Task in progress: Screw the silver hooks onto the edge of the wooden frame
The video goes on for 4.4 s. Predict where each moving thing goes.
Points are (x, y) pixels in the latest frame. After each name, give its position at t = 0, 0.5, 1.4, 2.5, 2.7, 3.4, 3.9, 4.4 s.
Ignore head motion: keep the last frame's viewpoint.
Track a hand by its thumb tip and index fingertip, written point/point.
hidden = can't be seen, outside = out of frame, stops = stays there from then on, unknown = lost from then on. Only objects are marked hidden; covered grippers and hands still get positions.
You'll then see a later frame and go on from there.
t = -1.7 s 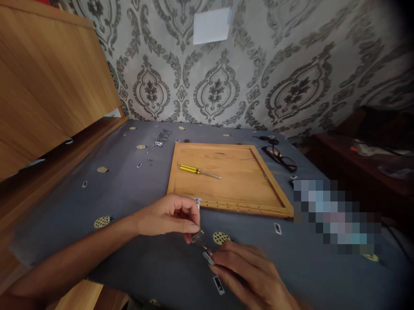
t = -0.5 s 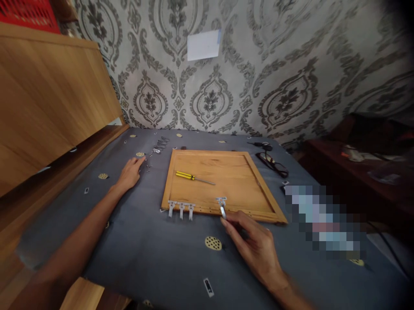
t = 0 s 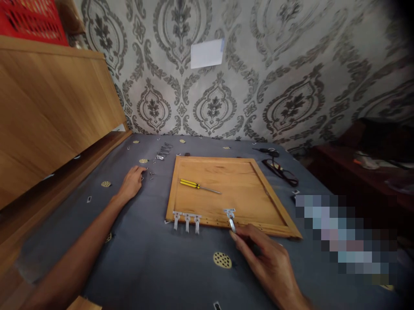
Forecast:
silver metal hook: (231, 219) (234, 222) (215, 226) (226, 228) (221, 229) (219, 230) stops
small screw: (146, 171) (164, 160) hidden hidden hidden hidden hidden hidden
left hand: (150, 176)/(147, 169) (164, 164)/(163, 158) (207, 203)/(206, 202) (205, 201)/(203, 199) (206, 210)/(204, 205) (208, 213)/(209, 207) (209, 209)/(209, 206) (212, 209)/(209, 208)
right hand: (235, 235)/(232, 235) (235, 233)/(233, 237) (212, 238)/(215, 246) (219, 240)/(222, 242) (216, 243)/(220, 247) (214, 246)/(215, 245) (215, 247)/(212, 246) (213, 245)/(213, 250)

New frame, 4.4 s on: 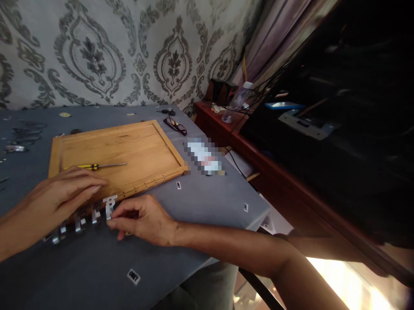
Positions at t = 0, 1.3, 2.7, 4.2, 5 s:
left hand: (98, 186)/(106, 185) (94, 190)/(102, 193) (100, 194)/(100, 202) (109, 191)/(106, 200) (110, 191)/(108, 199)
right hand: (97, 227)/(111, 227) (101, 216)/(112, 217) (95, 222)/(108, 221) (109, 212)/(113, 220) (112, 211)/(115, 222)

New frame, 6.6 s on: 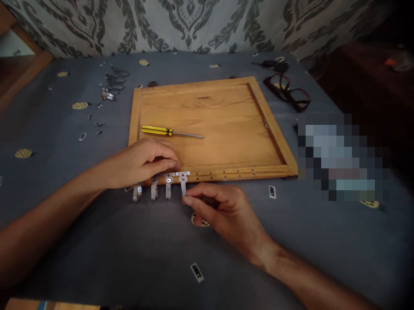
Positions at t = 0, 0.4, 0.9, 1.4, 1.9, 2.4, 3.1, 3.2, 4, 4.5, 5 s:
silver metal hook: (183, 182) (183, 182) (230, 154) (305, 125) (281, 148) (237, 184) (229, 182) (230, 181) (230, 181) (231, 181) (235, 191)
left hand: (180, 162)/(172, 175) (179, 165)/(174, 174) (177, 159)/(176, 167) (178, 161)/(177, 167) (176, 162)/(174, 169) stops
right hand: (183, 198)/(183, 207) (183, 198)/(183, 208) (225, 169)/(228, 171) (307, 129)/(300, 143) (288, 154)/(282, 165) (237, 198)/(235, 204) (230, 198)/(231, 207) (231, 198)/(234, 207) (232, 196)/(236, 205) (233, 196)/(238, 208) (233, 206)/(244, 219)

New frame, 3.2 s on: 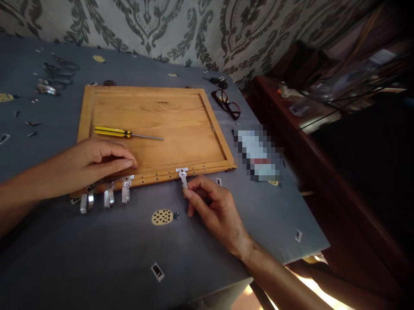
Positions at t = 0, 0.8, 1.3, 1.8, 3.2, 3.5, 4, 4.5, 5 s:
silver metal hook: (183, 177) (184, 177) (184, 177) (187, 185) (183, 177) (184, 177) (185, 176) (205, 171) (196, 175)
right hand: (184, 191)/(187, 199) (185, 189)/(189, 197) (186, 190)/(190, 199) (185, 198)/(194, 208) (186, 187)/(189, 197) (186, 187)/(189, 197) (188, 184)/(191, 193) (215, 170)/(216, 182) (203, 173)/(206, 183)

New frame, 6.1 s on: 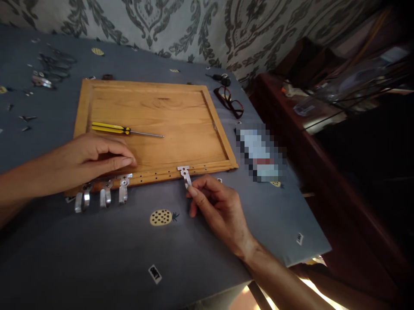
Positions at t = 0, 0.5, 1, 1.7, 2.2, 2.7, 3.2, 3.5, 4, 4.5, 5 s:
silver metal hook: (186, 176) (185, 176) (184, 175) (184, 175) (184, 176) (179, 185) (178, 189) (175, 192) (173, 198) (170, 204) (169, 206)
right hand: (187, 187)/(189, 197) (186, 187)/(188, 197) (186, 188)/(188, 199) (186, 188)/(189, 198) (186, 189)/(189, 200) (183, 206)/(180, 214) (180, 208)/(180, 215) (179, 212)/(180, 219) (177, 220)/(180, 228) (176, 225)/(181, 233) (176, 227)/(181, 235)

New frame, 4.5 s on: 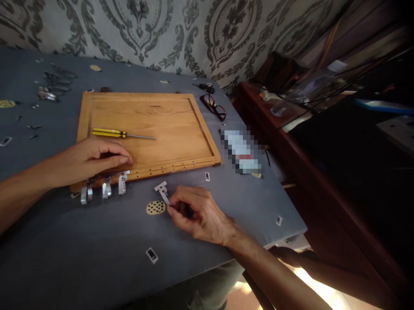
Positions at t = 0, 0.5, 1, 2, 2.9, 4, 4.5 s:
silver metal hook: (163, 192) (163, 194) (161, 194) (149, 182) (142, 176) (132, 178) (132, 178)
right hand: (168, 209)/(173, 215) (168, 210)/(173, 217) (168, 212)/(171, 217) (152, 199)/(157, 204) (141, 191)/(145, 197) (131, 190)/(136, 198) (131, 191)/(136, 199)

